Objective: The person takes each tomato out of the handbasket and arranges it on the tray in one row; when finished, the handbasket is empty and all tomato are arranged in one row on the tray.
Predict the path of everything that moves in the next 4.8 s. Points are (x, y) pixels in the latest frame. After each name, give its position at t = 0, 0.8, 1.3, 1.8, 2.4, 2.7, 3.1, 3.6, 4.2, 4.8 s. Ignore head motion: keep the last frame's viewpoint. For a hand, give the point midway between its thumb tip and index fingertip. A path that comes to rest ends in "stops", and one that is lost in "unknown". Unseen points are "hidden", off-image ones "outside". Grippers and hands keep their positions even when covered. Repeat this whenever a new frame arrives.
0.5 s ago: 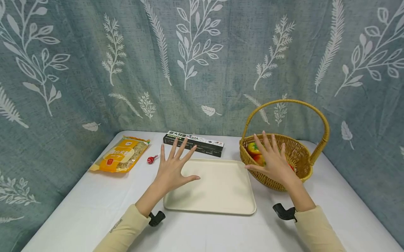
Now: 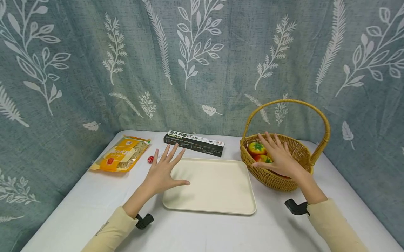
yellow-red tomato: (263, 161) (263, 161) (263, 161) (263, 161) (262, 161) (262, 161) (262, 160) (264, 155) (264, 150) (256, 150)
left hand: (192, 164) (178, 174) (175, 177) (174, 178) unknown
right hand: (259, 148) (264, 151) (267, 155) (266, 158) (265, 159) (263, 159) (263, 158) (267, 152) (270, 146) (262, 147)

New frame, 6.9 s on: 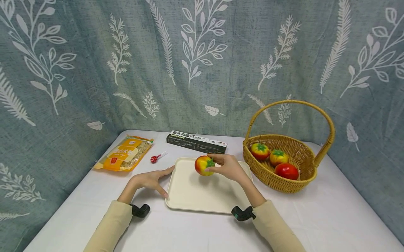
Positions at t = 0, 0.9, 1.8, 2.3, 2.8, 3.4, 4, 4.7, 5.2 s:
yellow-red tomato: (205, 166) (192, 174) (184, 175) (182, 175) stops
right hand: (211, 161) (198, 168) (190, 171) (189, 172) (190, 173) (190, 174) (192, 173) (199, 170) (208, 168)

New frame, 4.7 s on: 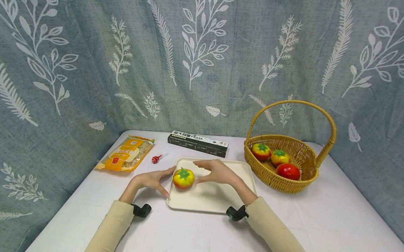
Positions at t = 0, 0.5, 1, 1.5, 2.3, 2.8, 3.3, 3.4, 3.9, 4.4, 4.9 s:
right hand: (200, 170) (209, 168) (224, 164) (236, 162) (254, 156) (260, 152) (263, 145) stops

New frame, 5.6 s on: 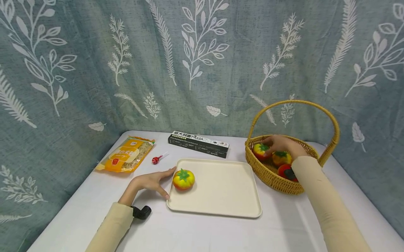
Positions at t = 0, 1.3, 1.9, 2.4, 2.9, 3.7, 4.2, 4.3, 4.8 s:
yellow-red tomato: (262, 151) (262, 146) (261, 146) (262, 146) (257, 147) (245, 154) (237, 160) (234, 161) (222, 163)
right hand: (264, 147) (265, 143) (265, 143) (266, 143) (262, 145) (251, 152) (242, 158) (240, 159) (228, 160)

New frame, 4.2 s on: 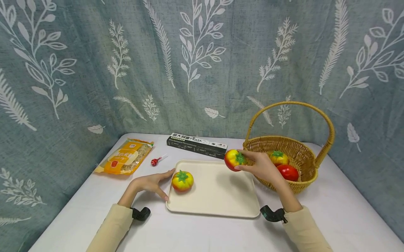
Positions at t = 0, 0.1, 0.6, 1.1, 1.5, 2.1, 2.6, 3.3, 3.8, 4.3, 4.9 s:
yellow-red tomato: (235, 160) (232, 161) (220, 163) (213, 169) (208, 175) (207, 179) (203, 177) stops
right hand: (240, 158) (238, 159) (226, 161) (218, 166) (214, 172) (212, 175) (211, 176) (214, 172) (220, 165) (232, 156) (250, 150)

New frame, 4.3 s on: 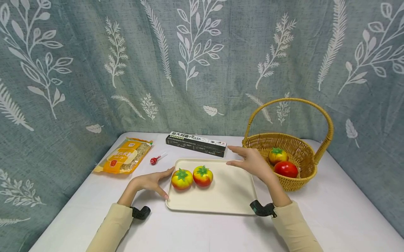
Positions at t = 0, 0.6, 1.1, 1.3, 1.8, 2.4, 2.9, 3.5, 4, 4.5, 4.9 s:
right hand: (231, 154) (249, 148) (261, 145) (265, 143) (271, 143) (275, 142) (275, 143) (277, 148) stops

